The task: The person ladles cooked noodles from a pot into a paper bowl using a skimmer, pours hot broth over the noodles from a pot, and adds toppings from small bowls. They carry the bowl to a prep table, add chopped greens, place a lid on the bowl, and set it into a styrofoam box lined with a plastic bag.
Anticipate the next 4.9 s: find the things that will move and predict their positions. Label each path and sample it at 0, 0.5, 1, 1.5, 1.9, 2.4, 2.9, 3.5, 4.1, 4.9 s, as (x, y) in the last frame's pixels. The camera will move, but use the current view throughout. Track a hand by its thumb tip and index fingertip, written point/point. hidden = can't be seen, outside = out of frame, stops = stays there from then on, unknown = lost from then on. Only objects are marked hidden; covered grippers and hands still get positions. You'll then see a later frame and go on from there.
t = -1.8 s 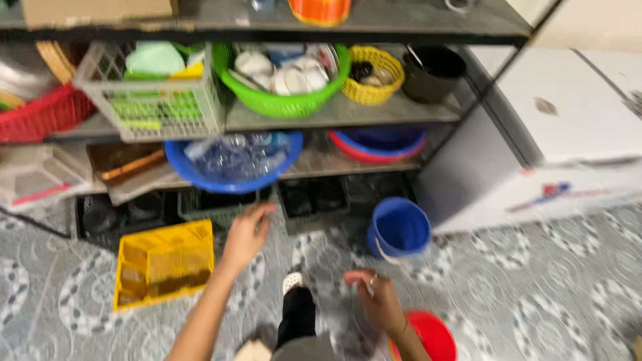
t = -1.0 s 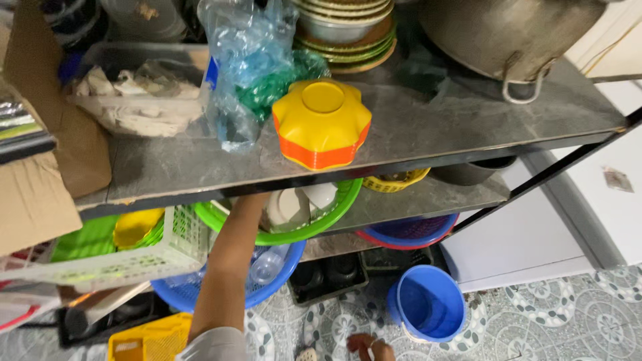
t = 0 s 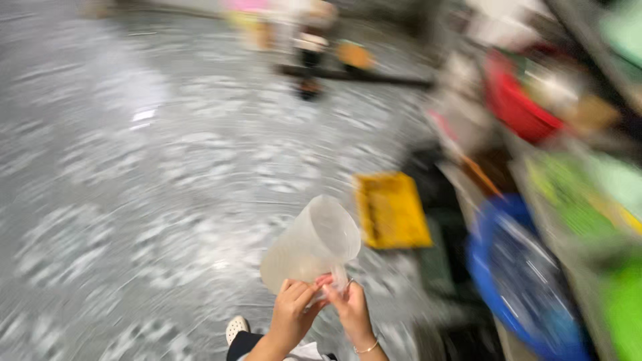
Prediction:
clear plastic pitcher: (311, 247) (65, 212) outside outside outside outside outside outside outside outside
left hand: (324, 305)/(321, 287) (112, 249)/(113, 241) outside outside outside outside outside outside outside outside
right hand: (326, 287)/(321, 284) (149, 226)/(145, 229) (31, 144)/(31, 151) outside outside outside outside outside outside outside

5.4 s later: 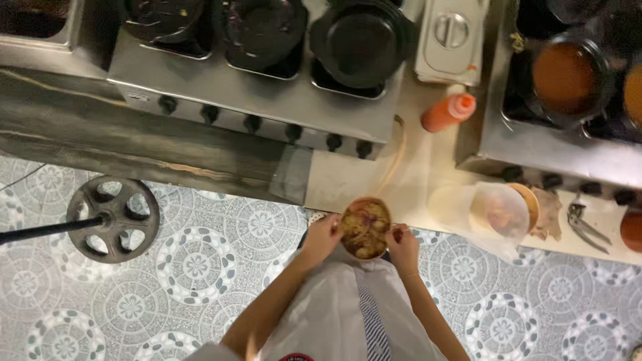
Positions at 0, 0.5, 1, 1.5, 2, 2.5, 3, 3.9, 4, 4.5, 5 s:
paper bowl with yellow toppings: (365, 229) (232, 165) (228, 163) (228, 163) (228, 163) (228, 163) (228, 163) hidden hidden hidden hidden
paper bowl with purple cabbage: (514, 209) (514, 209) (514, 209) (514, 209) (514, 209) (511, 208) (498, 238) outside outside outside outside
left hand: (344, 227)/(342, 211) (216, 169)/(213, 162) (312, 171)/(290, 161) (302, 168)/(285, 160) (309, 164)/(305, 162) (388, 230)/(398, 222) (440, 242)/(434, 227) outside outside outside outside
right hand: (384, 222)/(390, 224) (257, 160)/(256, 161) (335, 219)/(329, 218) (346, 214)/(341, 209) (369, 229)/(364, 222) (486, 214)/(493, 209) (483, 244)/(489, 232) outside outside outside outside

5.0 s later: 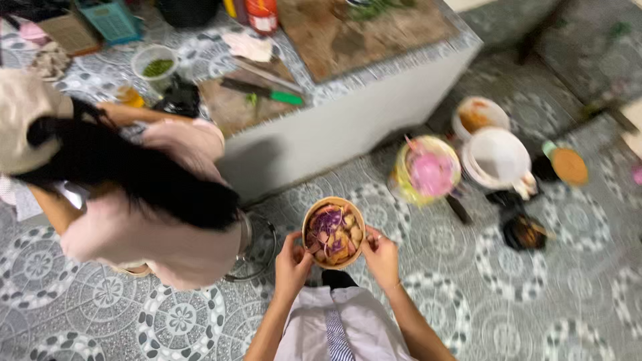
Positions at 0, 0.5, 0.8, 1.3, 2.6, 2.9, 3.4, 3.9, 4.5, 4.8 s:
paper bowl with purple cabbage: (334, 233) (320, 105) (324, 73) (332, 81) (320, 41) stops
plastic tub of chopped greens: (156, 66) (156, 66) (156, 66) (156, 66) (289, 47) (287, 58) (279, 67) (273, 76) (227, 69) (204, 68)
left hand: (310, 249)/(304, 233) (301, 125)/(296, 114) (312, 96)/(304, 87) (199, 102)/(202, 100) (285, 92)/(293, 104) (279, 99)/(288, 111) (273, 105)/(283, 115) (271, 113)/(285, 121) (232, 100)/(248, 108) (210, 89)/(224, 95)
right hand: (362, 239)/(363, 225) (342, 121)/(343, 112) (338, 85)/(341, 79) (349, 73)/(346, 68) (294, 67)/(289, 65) (313, 52)/(309, 48) (330, 84)/(327, 81) (326, 71)/(325, 70) (239, 63)/(228, 59) (245, 63)/(237, 63)

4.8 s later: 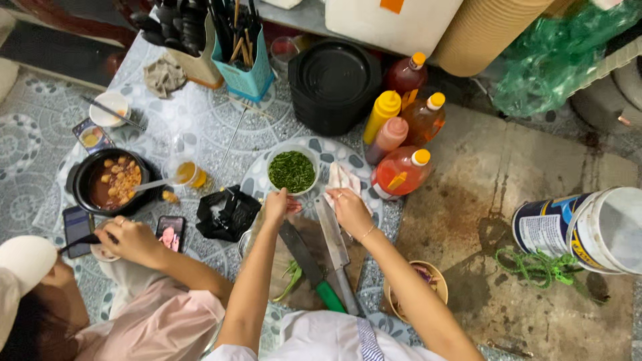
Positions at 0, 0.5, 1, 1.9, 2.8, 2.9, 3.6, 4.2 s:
clear round plastic lid: hidden hidden hidden hidden (411, 268) (408, 274) (401, 273) (398, 275)
left hand: (288, 179)/(299, 191) (319, 181)/(330, 188) (272, 39)/(273, 33) outside (376, 276)/(389, 277) (372, 280)/(385, 281) (403, 281)/(399, 251) (397, 282)/(396, 256)
right hand: (335, 197)/(327, 189) (359, 187)/(350, 176) (406, 177)/(409, 175) (323, 193)/(322, 196) (440, 271)/(447, 251) (430, 276)/(438, 258) (414, 276)/(436, 262) (397, 276)/(424, 262)

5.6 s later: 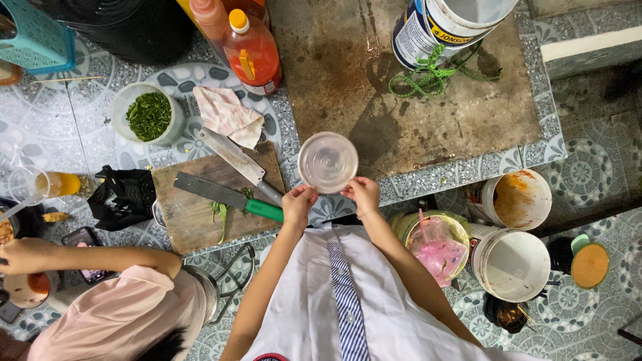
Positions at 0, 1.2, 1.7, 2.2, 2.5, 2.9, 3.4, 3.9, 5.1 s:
clear round plastic lid: (327, 161) (328, 163) (328, 165) (329, 168) (329, 168) (329, 167) (327, 173) stops
left hand: (316, 181)/(313, 181) (309, 134)/(307, 136) (314, 134)/(310, 137) (322, 135)/(318, 133) (322, 134)/(319, 134) (326, 136)/(320, 136) (329, 144)/(324, 150) (321, 144)/(319, 153) (300, 173)/(304, 181)
right hand: (345, 168)/(344, 171) (324, 123)/(331, 132) (320, 126)/(326, 135) (314, 131)/(318, 131) (313, 133)/(318, 132) (316, 140)/(322, 138) (314, 150)/(318, 152) (320, 151)/(325, 151) (341, 175)/(346, 168)

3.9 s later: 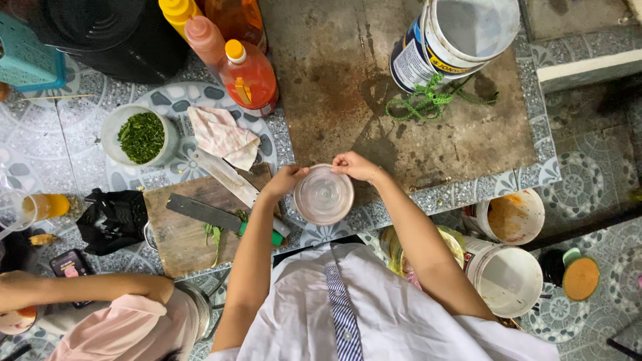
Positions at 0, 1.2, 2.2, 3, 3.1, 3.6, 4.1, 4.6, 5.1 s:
paper bowl with purple cabbage: (323, 195) (319, 195) (321, 190) (325, 189) (326, 182) (325, 139) hidden hidden hidden
clear round plastic lid: (323, 194) (319, 192) (321, 189) (325, 188) (326, 180) (324, 138) hidden hidden hidden
left hand: (317, 163)/(315, 171) (295, 191)/(299, 198) (316, 216)/(285, 185) (309, 204)/(296, 184) (307, 190)/(298, 173) (291, 197)/(291, 186) outside outside outside
right hand: (316, 171)/(321, 170) (337, 193)/(342, 186) (327, 212)/(351, 178) (336, 200)/(349, 188) (338, 189)/(344, 185) (313, 199)/(311, 179) outside outside outside

